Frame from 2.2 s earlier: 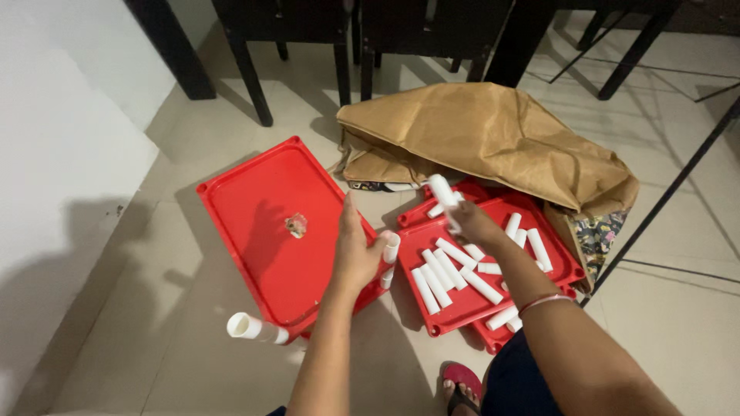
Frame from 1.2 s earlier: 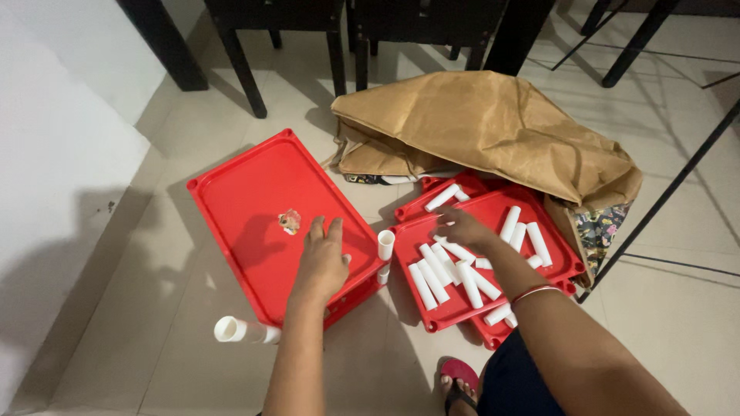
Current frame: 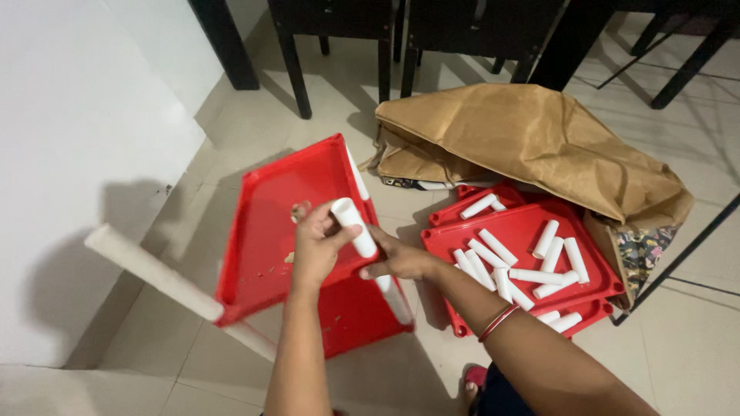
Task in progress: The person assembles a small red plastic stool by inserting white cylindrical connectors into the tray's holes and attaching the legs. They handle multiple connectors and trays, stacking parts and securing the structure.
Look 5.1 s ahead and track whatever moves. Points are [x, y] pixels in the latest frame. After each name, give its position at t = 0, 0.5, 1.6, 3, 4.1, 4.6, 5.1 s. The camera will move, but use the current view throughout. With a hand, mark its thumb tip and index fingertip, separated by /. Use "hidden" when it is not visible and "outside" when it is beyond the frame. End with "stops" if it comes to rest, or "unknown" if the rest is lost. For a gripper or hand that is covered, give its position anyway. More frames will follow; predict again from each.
red plastic tray rack with white legs: [310, 248] [315, 253] [323, 241] [332, 214] [328, 234] [313, 251] [286, 252]
white plastic connector tube: [354, 228] [356, 238] [338, 202] [525, 255] stops
white plastic connector tube: [125, 253] [127, 298] [265, 365] [280, 310] [292, 311] [316, 338] [357, 290]
white plastic connector tube: [191, 296] [202, 329] [330, 344] [308, 311] [312, 320] [325, 353] [360, 313]
left hand: [358, 229]/[349, 205] [369, 213]/[360, 222] [341, 205]/[319, 182] [410, 237]/[389, 207] [302, 302]/[300, 298] [326, 366]/[323, 350] [374, 303]/[371, 290]
right hand: [361, 277]/[351, 223] [362, 284]/[360, 239] [399, 254]/[390, 235] [527, 260]/[530, 260] [439, 241]/[443, 248] [362, 281]/[375, 279] [387, 287]/[359, 278]

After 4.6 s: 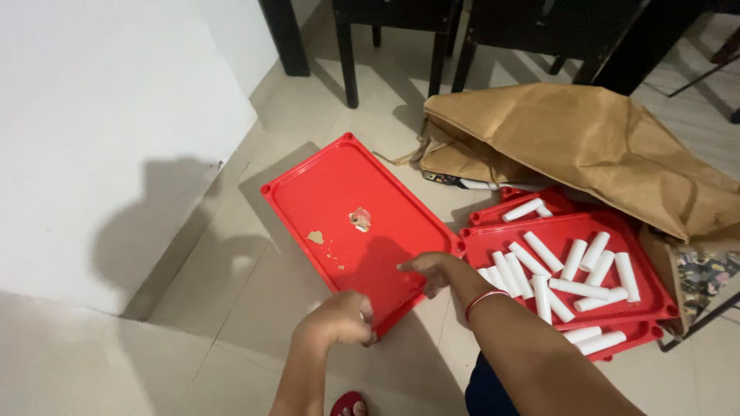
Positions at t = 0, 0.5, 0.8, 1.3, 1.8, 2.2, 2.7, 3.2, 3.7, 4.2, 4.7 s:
red plastic tray rack with white legs: [361, 231] [332, 230] [343, 219] [345, 259] stops
white plastic connector tube: [361, 314] [408, 273] [405, 215] [426, 213] [401, 207] [379, 206] [372, 199] [287, 202] [454, 211] [575, 245] [551, 233]
white plastic connector tube: [368, 329] [407, 296] [425, 251] [420, 264] [431, 245] [434, 231] [435, 268] [479, 206] [484, 214] [574, 272] [571, 273]
left hand: [366, 343]/[363, 327] [419, 288]/[417, 275] [421, 216]/[410, 206] [440, 227]/[437, 221] [415, 181]/[407, 195] [372, 172]/[373, 187] [358, 167]/[369, 184] [283, 182]/[291, 182] [445, 209]/[451, 202] [435, 231]/[429, 218] [425, 237]/[419, 224]
right hand: [400, 268]/[412, 267] [425, 276]/[397, 264] [416, 277]/[411, 239] [400, 275]/[397, 258] [397, 253]/[398, 243] [405, 233]/[412, 217] [404, 289]/[403, 279] [465, 229]/[480, 203] [485, 219]/[464, 212] [559, 270]/[563, 260] [543, 293]/[544, 281]

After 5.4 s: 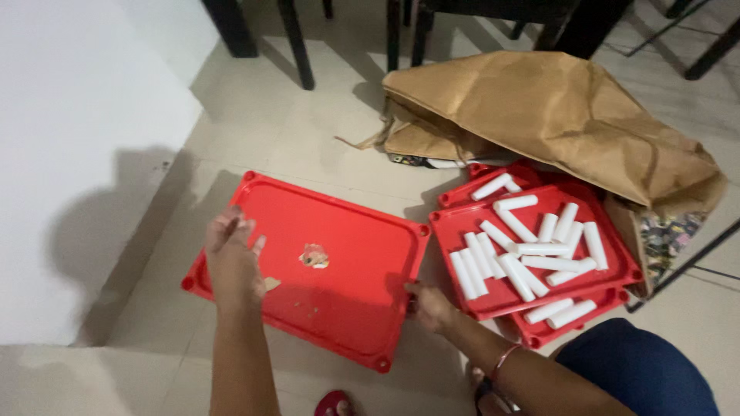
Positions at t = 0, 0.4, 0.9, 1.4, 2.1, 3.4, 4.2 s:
red plastic tray rack with white legs: [310, 268] [322, 262] [378, 254] [371, 256] [397, 251] [364, 256] [351, 279]
left hand: [246, 223]/[241, 215] [244, 240]/[239, 222] [368, 312]/[356, 260] [343, 283]/[335, 250] [360, 310]/[368, 269] [392, 267]/[380, 245] [369, 243]/[367, 232]
right hand: [407, 283]/[397, 283] [417, 221]/[413, 222] [372, 179]/[366, 177] [411, 312]/[402, 262] [400, 314]/[393, 290] [396, 281]/[397, 262] [371, 262]/[348, 238]

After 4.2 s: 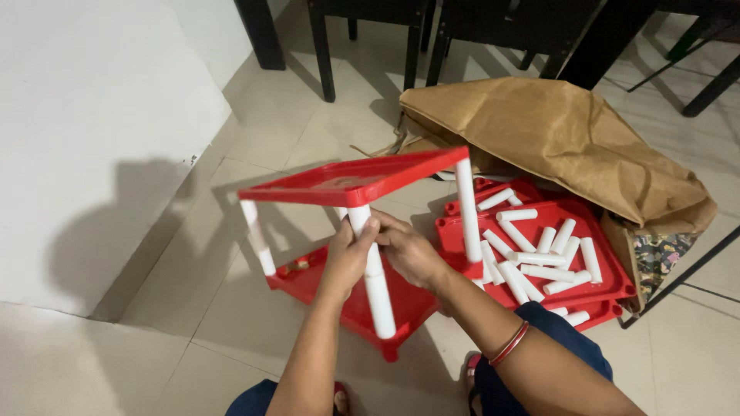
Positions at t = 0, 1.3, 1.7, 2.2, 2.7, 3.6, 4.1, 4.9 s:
red plastic tray rack with white legs: [361, 245] [380, 239] [386, 238] [376, 237] [364, 246] [347, 255] [360, 256] [357, 253]
left hand: [377, 219]/[374, 212] [392, 278]/[383, 267] [380, 256]/[366, 248] [399, 278]/[390, 271] [378, 247]/[372, 231] [370, 234]/[353, 231] [385, 248]/[372, 235] [379, 241]/[370, 232]
right hand: [377, 237]/[357, 216] [383, 198]/[388, 191] [383, 200]/[397, 185] [382, 206]/[387, 195] [414, 184]/[381, 196] [384, 239]/[375, 204] [399, 236]/[384, 197] [399, 230]/[388, 195]

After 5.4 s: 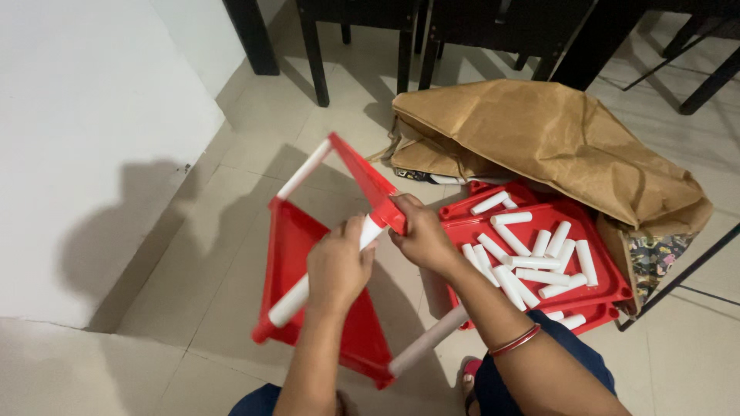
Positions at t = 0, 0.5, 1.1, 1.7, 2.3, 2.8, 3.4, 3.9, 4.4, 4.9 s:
red plastic tray rack with white legs: [347, 263] [337, 258] [328, 238] [311, 246] [291, 242] [313, 242] [334, 259] [354, 253] [361, 251] [340, 251]
left hand: [373, 247]/[361, 223] [366, 221]/[337, 189] [381, 269]/[372, 251] [358, 258]/[353, 248] [308, 225]/[283, 200] [392, 291]/[370, 257] [342, 244]/[335, 233] [331, 223]/[340, 204] [361, 228]/[364, 208] [354, 242]/[341, 218]
right hand: [391, 233]/[386, 198] [380, 234]/[406, 190] [389, 227]/[379, 191] [381, 239]/[374, 199] [373, 252]/[376, 234] [346, 232]/[350, 204] [364, 287]/[358, 257] [411, 316]/[381, 253] [393, 236]/[397, 203] [368, 243]/[378, 209]

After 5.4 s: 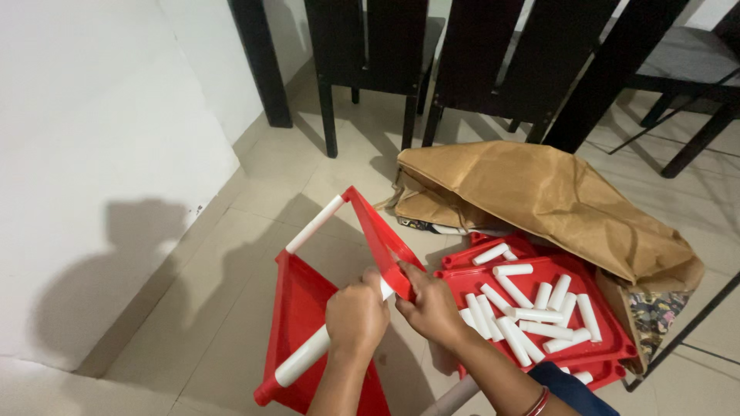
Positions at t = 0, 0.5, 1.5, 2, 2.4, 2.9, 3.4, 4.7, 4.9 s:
red plastic tray rack with white legs: [353, 312] [363, 310] [356, 285] [337, 260] [318, 269] [317, 266] [345, 259] [342, 270] [329, 261]
left hand: [378, 293]/[371, 284] [390, 312]/[385, 296] [446, 376]/[425, 314] [401, 319]/[396, 313] [396, 323]/[393, 316] [386, 324]/[382, 311] [400, 342]/[404, 336] [412, 317]/[393, 305] [375, 283]/[356, 279]
right hand: [401, 301]/[401, 260] [411, 301]/[404, 262] [410, 256]/[435, 243] [399, 290]/[421, 238] [411, 282]/[408, 230] [415, 270]/[419, 228] [442, 250]/[447, 211] [401, 243]/[416, 223] [403, 265]/[394, 242]

